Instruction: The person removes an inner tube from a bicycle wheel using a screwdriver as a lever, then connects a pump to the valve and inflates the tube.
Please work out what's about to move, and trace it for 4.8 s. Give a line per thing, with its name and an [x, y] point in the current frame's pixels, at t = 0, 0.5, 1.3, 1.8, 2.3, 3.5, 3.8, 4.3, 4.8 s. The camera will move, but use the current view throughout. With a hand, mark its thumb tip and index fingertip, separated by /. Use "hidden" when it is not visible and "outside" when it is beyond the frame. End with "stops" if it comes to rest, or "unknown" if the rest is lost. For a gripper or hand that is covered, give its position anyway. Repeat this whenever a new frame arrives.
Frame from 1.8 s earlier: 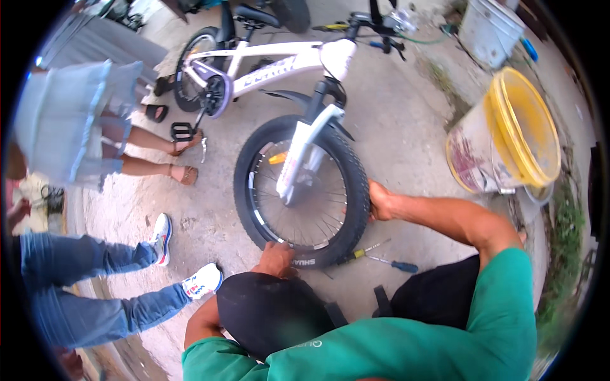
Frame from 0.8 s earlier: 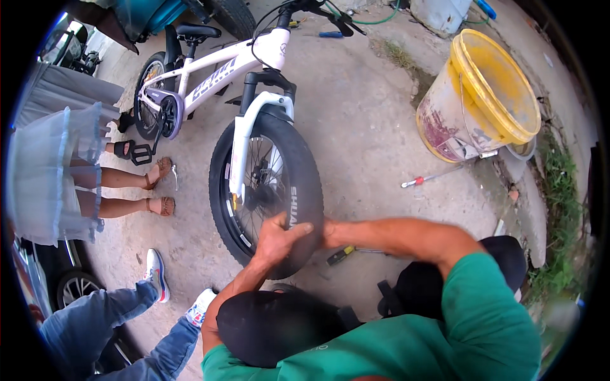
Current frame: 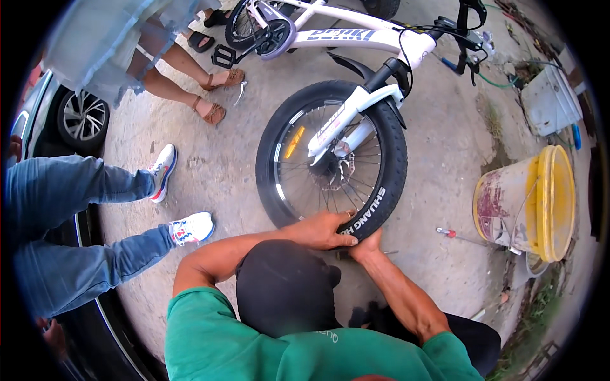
black inner tube: hidden hidden hidden hidden [336, 216] hidden hidden hidden [309, 224]
left hand: [353, 241]/[355, 221] [352, 239]/[355, 230] [331, 239]/[319, 235] [337, 227]/[325, 234] [345, 205]/[336, 211] [356, 250]/[352, 242] [356, 232]/[353, 206] [359, 233]/[355, 205] [280, 217]/[286, 209]
right hand: [369, 213]/[351, 212] [370, 209]/[352, 211] [369, 206]/[357, 207] [369, 204]/[358, 207] [374, 202]/[359, 207] [376, 203]/[368, 200] [375, 201]/[368, 200] stops

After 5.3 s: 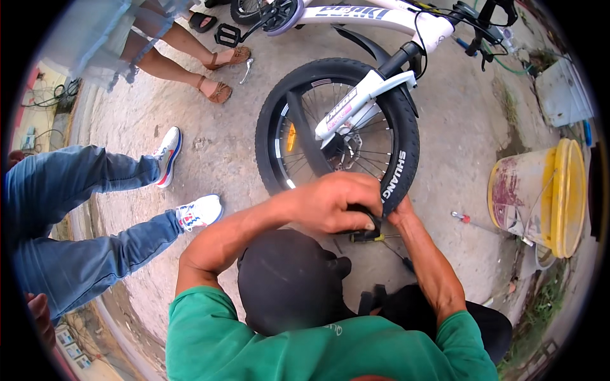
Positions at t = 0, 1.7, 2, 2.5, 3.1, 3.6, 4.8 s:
black inner tube: [315, 157] [256, 158] [257, 194] [268, 130] [277, 140] [276, 140] [293, 133]
left hand: [370, 229]/[377, 217] [270, 127]/[263, 115] [314, 96]/[311, 79] [265, 133]/[261, 131] [377, 165]/[374, 185] [333, 170]/[329, 186] [379, 201]/[384, 188]

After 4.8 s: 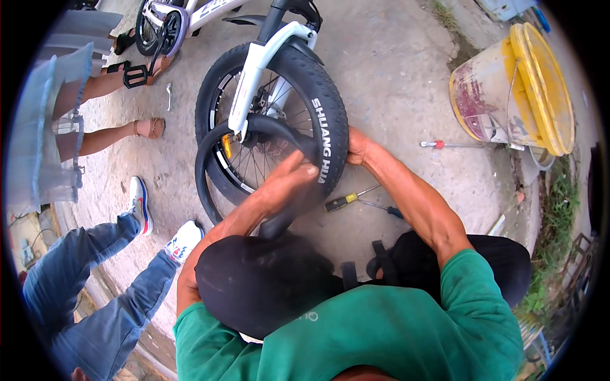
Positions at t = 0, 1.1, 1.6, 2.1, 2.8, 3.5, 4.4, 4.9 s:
white children's bicycle: [257, 55] [266, 64] [266, 64] [272, 61] [275, 61] [256, 63] stops
black inner tube: [214, 138] [207, 147] [207, 147] [215, 139] [226, 132] [209, 142] [209, 142] [199, 151]
left hand: [318, 167]/[325, 150] [92, 169]/[138, 95] [206, 151]/[241, 137] [319, 163]/[316, 148] [331, 175]/[324, 152] [62, 254]/[39, 120] [314, 151]/[315, 141] [336, 168]/[331, 152]
right hand: [322, 126]/[313, 133] [405, 70]/[378, 100] [378, 98]/[368, 128] [336, 130]/[334, 137] [334, 150]/[330, 142] [432, 73]/[395, 79] [394, 81]/[372, 89] [352, 105]/[327, 123]

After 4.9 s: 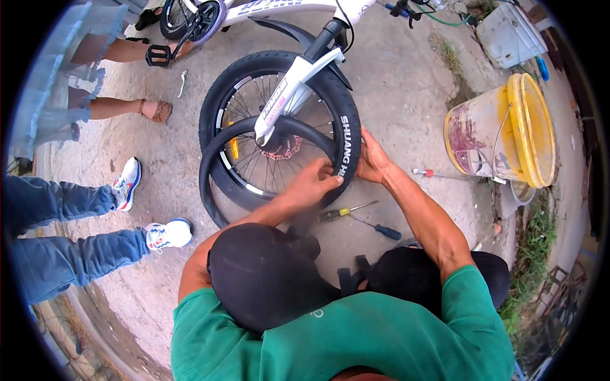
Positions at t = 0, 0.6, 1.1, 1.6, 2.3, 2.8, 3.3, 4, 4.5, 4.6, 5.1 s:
black inner tube: [224, 136] [222, 137] [238, 126] [236, 126] [207, 135] [214, 134] [196, 102] [196, 109] [191, 132] [189, 135] [195, 174]
left hand: [341, 179]/[336, 165] [327, 150]/[336, 157] [313, 160]/[320, 165] [299, 138]/[305, 143] [319, 156]/[326, 153] [205, 157]/[198, 151] [191, 123]/[190, 131] [212, 173]/[211, 174] [229, 189]/[223, 193] [228, 190]/[222, 193] [189, 167]/[196, 160]
right hand: [360, 126]/[335, 139] [351, 122]/[324, 133] [311, 133]/[297, 141] [312, 132]/[300, 143] [377, 90]/[377, 94] [325, 144]/[330, 132] [350, 116]/[351, 110] [355, 111]/[350, 108] [362, 117]/[368, 119] [361, 115]/[367, 117] [360, 113]/[364, 111]

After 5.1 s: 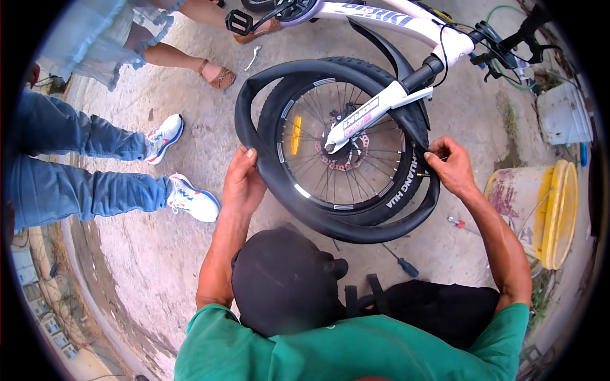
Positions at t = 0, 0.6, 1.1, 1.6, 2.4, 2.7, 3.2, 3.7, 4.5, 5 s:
black inner tube: [262, 162] [332, 141] [416, 44] [423, 43] [440, 39] [474, 56] [479, 83] [483, 89] [406, 189] [454, 74]
left hand: [249, 149]/[258, 144] [291, 106]/[301, 102] [278, 86]/[267, 74] [284, 68]/[286, 60] [271, 51]/[274, 59] [257, 114]/[258, 113] [267, 179]/[262, 171] [282, 191]/[277, 193] [271, 164]/[272, 162] [366, 90]/[370, 73]
right hand: [428, 153]/[432, 152] [374, 212]/[369, 185] [489, 103]/[467, 114] [499, 106]/[481, 114] [489, 101]/[477, 102] [496, 99]/[482, 101] [488, 109]/[475, 112] [486, 109]/[474, 113] [483, 94]/[467, 99] [461, 119]/[458, 131]

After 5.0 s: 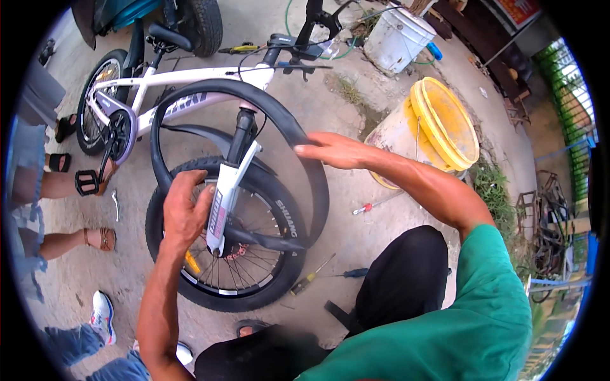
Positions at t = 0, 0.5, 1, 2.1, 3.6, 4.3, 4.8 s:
white children's bicycle: [230, 176] [236, 166] [240, 162] [236, 152] [246, 151] stops
black inner tube: [272, 110] [279, 99] stops
green air hose with nozzle: [335, 57] [335, 57] [335, 57] [323, 52] [346, 102] [349, 88] [330, 133]
left hand: [208, 191]/[202, 174] [242, 199]/[226, 170] [236, 202]/[223, 173] [239, 186]/[217, 180] [242, 180]/[226, 166] stops
right hand: [296, 150]/[304, 156] [375, 142]/[382, 145] [348, 115]/[352, 115] [324, 67]/[323, 63] [335, 124]/[338, 124] [330, 126]/[326, 125] [321, 193]/[318, 189]

